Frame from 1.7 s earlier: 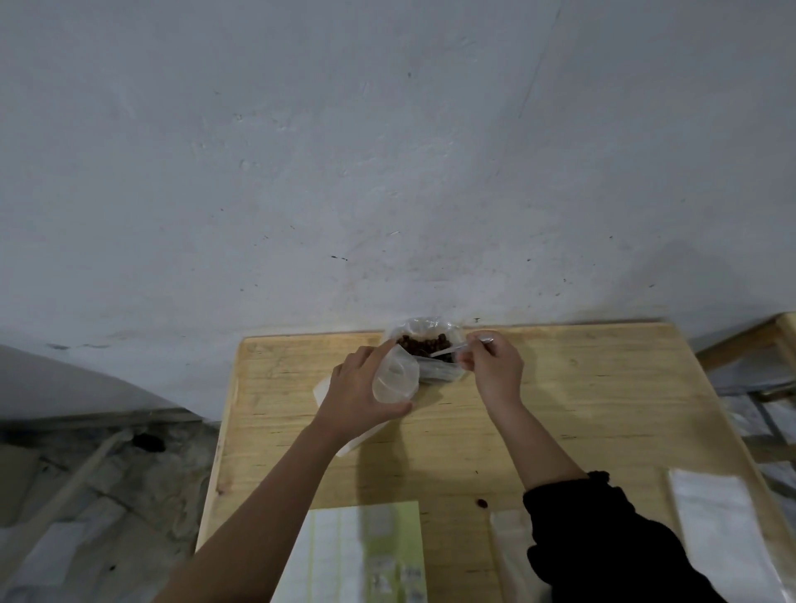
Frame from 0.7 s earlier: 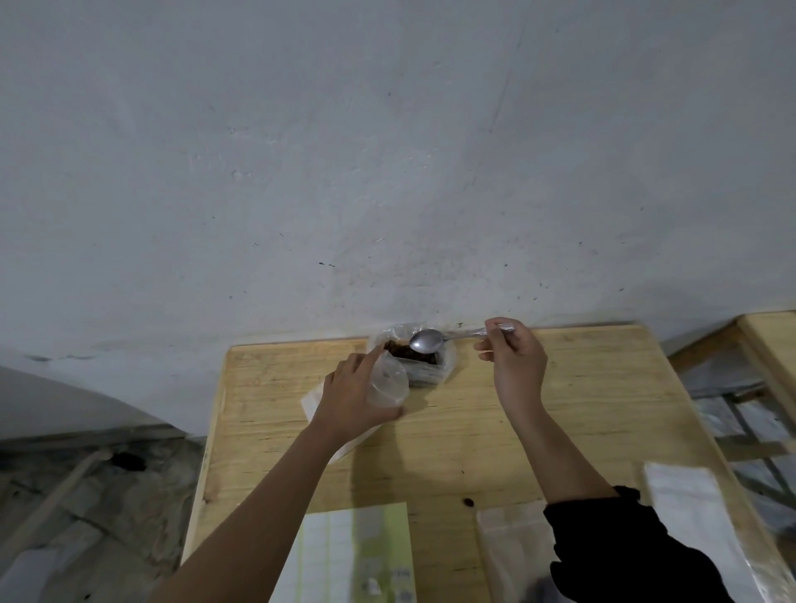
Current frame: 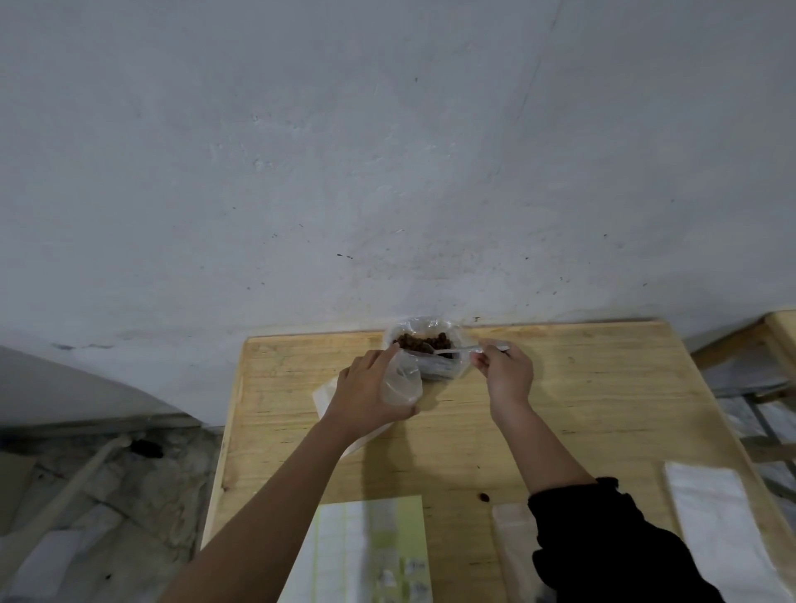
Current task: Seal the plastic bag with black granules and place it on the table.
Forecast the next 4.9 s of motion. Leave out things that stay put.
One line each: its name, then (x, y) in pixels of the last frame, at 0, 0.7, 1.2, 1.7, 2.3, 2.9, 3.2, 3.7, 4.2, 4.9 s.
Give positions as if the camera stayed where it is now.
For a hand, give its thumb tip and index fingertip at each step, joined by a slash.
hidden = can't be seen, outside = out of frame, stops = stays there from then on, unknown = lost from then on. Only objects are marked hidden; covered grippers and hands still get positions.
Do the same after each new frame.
metal spoon: (458, 349) (495, 366) (473, 349) (450, 355) (479, 369) (456, 359) (455, 366) (471, 373) (488, 380) (488, 380)
translucent zip bag: (369, 398) (388, 408) (363, 409) (366, 406) (378, 410) (364, 415) (362, 419) (486, 442) (659, 507) (730, 562)
left hand: (419, 406)/(397, 341) (440, 417)/(416, 348) (415, 417)/(390, 350) (416, 410)/(395, 346) (430, 410)/(398, 347) (416, 411)/(383, 350) (413, 413)/(381, 350) (550, 430)/(486, 342) (702, 486)/(662, 410) (705, 504)/(698, 471)
right hand: (486, 345)/(482, 347) (528, 347)/(522, 352) (497, 346)/(489, 342) (479, 352)/(473, 351) (508, 351)/(498, 355) (481, 357)/(473, 352) (472, 370)/(465, 364) (545, 380)/(541, 372) (664, 462)/(659, 423) (772, 486)/(776, 502)

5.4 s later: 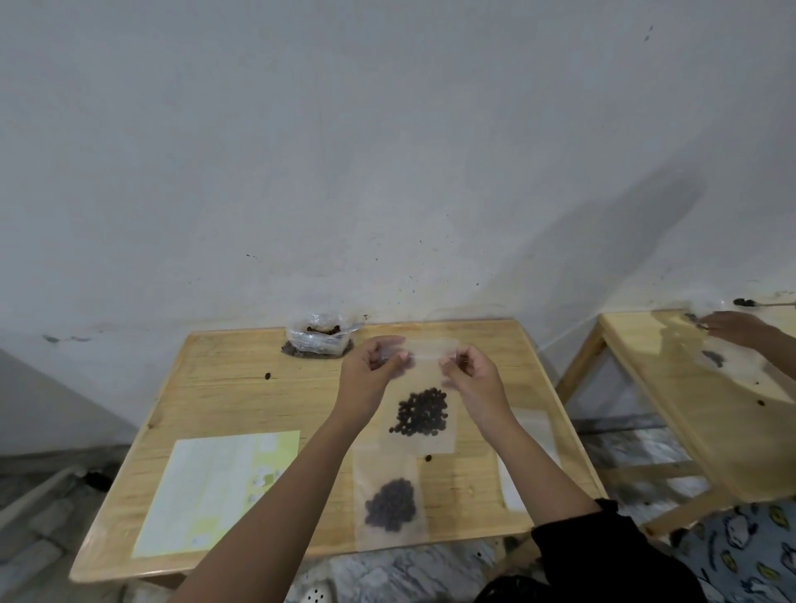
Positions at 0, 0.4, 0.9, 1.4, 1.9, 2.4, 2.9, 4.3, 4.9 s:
translucent zip bag: (420, 397) (417, 405) (416, 413) (422, 407) (421, 402) (419, 400) (414, 398) (390, 486) (383, 483)
left hand: (406, 354)/(405, 340) (406, 362)/(404, 348) (408, 366)/(407, 352) (408, 365)/(414, 352) (410, 363)/(413, 351) (414, 360)/(420, 351) (394, 360)/(404, 347) (376, 472)/(354, 436) (491, 444)/(484, 428)
right hand: (443, 356)/(444, 364) (434, 365)/(436, 370) (420, 373)/(430, 370) (426, 367)/(437, 365) (427, 370)/(434, 358) (420, 361)/(435, 355) (427, 364)/(432, 354) (412, 466)/(412, 442) (535, 455)/(545, 439)

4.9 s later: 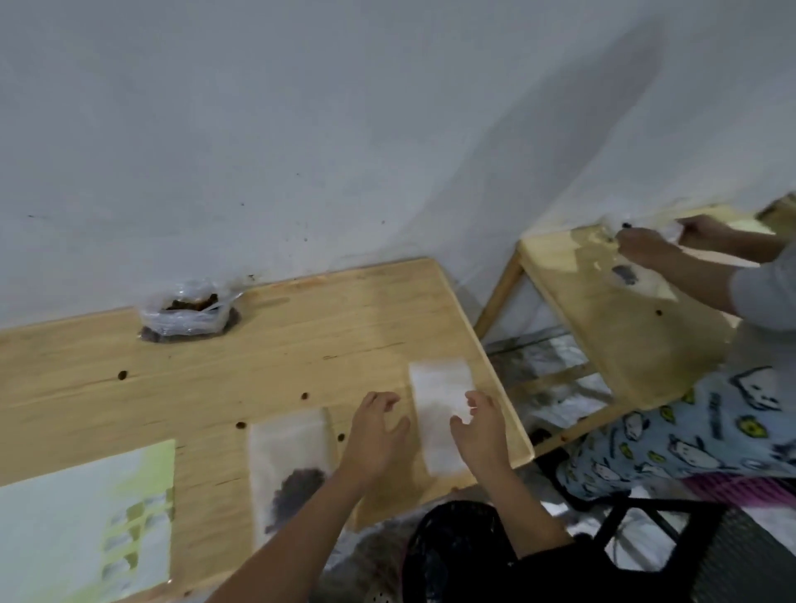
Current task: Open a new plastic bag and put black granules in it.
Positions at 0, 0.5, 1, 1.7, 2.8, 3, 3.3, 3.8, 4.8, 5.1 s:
translucent zip bag: (445, 414) (450, 414) (454, 410) (386, 393) (48, 298) (45, 295) (33, 292) (51, 289) (89, 300) (97, 301)
left hand: (406, 413)/(399, 395) (433, 417)/(422, 396) (428, 412)/(420, 390) (358, 358)/(359, 345) (69, 288)/(61, 260) (68, 288)/(52, 258) (49, 287)/(35, 257) (55, 279)/(46, 256) (53, 293)/(75, 268) (83, 290)/(84, 254)
right hand: (455, 413)/(465, 392) (471, 423)/(477, 415) (478, 414)/(486, 410) (412, 364)/(404, 354) (51, 255)/(52, 261) (50, 253)/(48, 257) (45, 251)/(42, 257) (71, 260)/(59, 246) (110, 275)/(94, 272) (111, 274)/(95, 272)

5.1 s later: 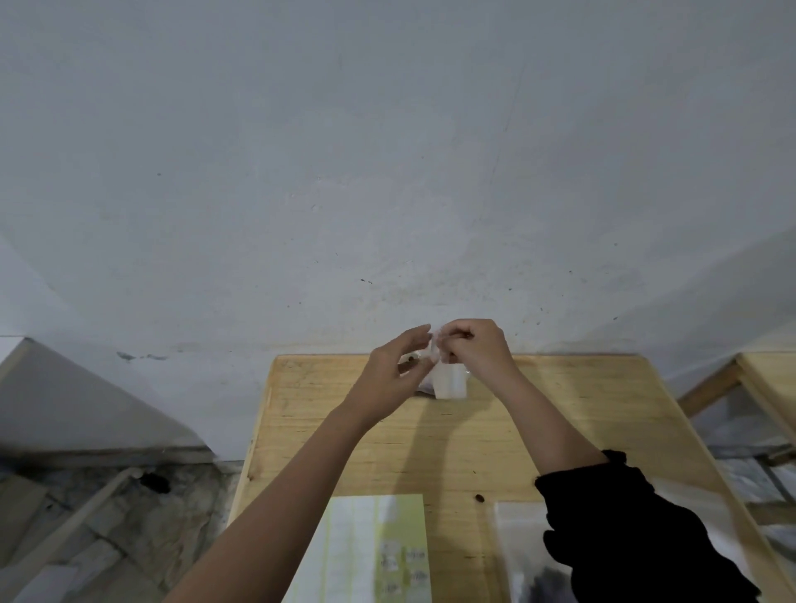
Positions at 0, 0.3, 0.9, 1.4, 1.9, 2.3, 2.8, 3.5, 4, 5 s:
metal spoon: (449, 369) (449, 369) (449, 369) (449, 369) (449, 369) (448, 355) (464, 353) (477, 361) (469, 370) (468, 365)
translucent zip bag: (445, 369) (438, 367) (431, 357) (414, 365) (386, 391) (381, 398) (376, 412) (375, 417) (384, 419) (381, 421)
left hand: (438, 359)/(429, 325) (461, 413)/(423, 304) (462, 384)/(422, 306) (440, 388)/(418, 326) (419, 398)/(408, 347) (426, 407)/(411, 358) (426, 418)/(406, 366) (425, 420)/(404, 365) (436, 418)/(415, 371) (433, 424)/(412, 371)
right hand: (445, 345)/(437, 342) (435, 341)/(425, 343) (418, 357)/(418, 336) (413, 370)/(409, 353) (466, 361)/(478, 356) (467, 335)/(461, 340) (484, 336)/(476, 341) (505, 353)/(499, 351) (501, 351)/(494, 354) (491, 360)/(484, 358)

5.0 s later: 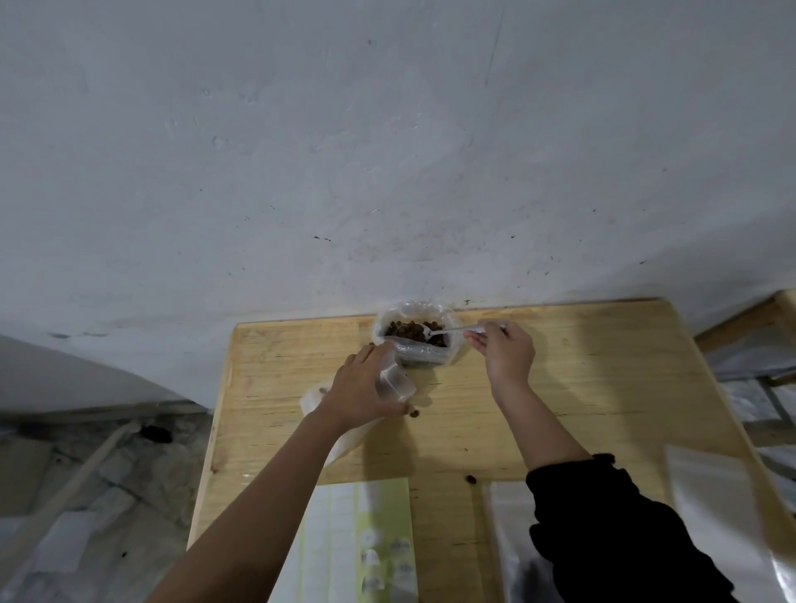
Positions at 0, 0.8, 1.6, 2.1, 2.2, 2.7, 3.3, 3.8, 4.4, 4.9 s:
metal spoon: (460, 328) (466, 320) (470, 324) (451, 340) (457, 332) (440, 350) hidden hidden hidden hidden
translucent zip bag: (357, 404) (356, 406) (352, 404) (356, 408) (353, 408) (363, 407) (435, 416) (483, 419) (633, 447) (678, 495)
left hand: (417, 407)/(393, 341) (417, 402)/(391, 337) (414, 400)/(389, 337) (420, 404)/(391, 339) (415, 402)/(388, 337) (413, 386)/(383, 330) (450, 364)/(436, 313) (460, 342)/(463, 317) (624, 373)/(621, 338) (655, 421)/(685, 410)
right hand: (487, 326)/(478, 324) (502, 309)/(492, 310) (500, 320)/(493, 319) (490, 322)/(476, 325) (498, 317)/(486, 320) (460, 348)/(451, 350) (449, 355)/(434, 333) (522, 355)/(536, 339) (651, 379)/(670, 371) (694, 428)/(715, 417)

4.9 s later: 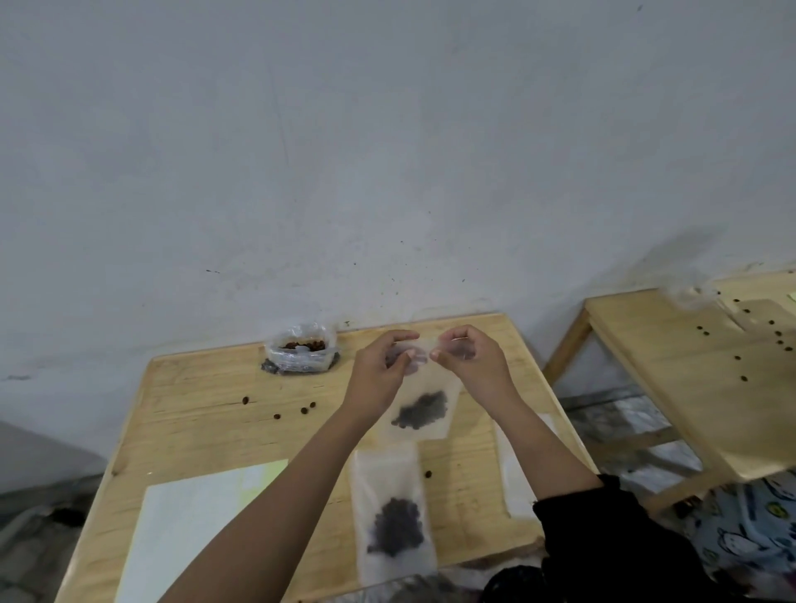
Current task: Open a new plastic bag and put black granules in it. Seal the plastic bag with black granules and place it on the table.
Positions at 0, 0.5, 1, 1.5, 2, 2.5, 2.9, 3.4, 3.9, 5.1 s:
translucent zip bag: (420, 390) (431, 419) (428, 432) (419, 442) (393, 502) (388, 507) stops
translucent zip bag: (526, 466) (526, 466) (526, 466) (526, 466) (526, 466) (526, 466) (526, 466) (539, 460) (479, 421) (260, 321)
left hand: (410, 350)/(418, 336) (411, 370)/(416, 357) (396, 376)/(405, 366) (406, 415)/(377, 370) (373, 477)/(357, 449) (427, 440)/(422, 424) (526, 471)/(509, 447) (524, 457)/(515, 435) (452, 396)/(433, 378) (251, 305)/(261, 290)
right hand: (431, 350)/(441, 341) (446, 377)/(449, 367) (444, 381)/(444, 363) (438, 382)/(441, 368) (410, 489)/(418, 475) (478, 462)/(478, 448) (551, 484)/(555, 473) (567, 469)/(575, 450) (504, 411)/(499, 400) (255, 285)/(259, 290)

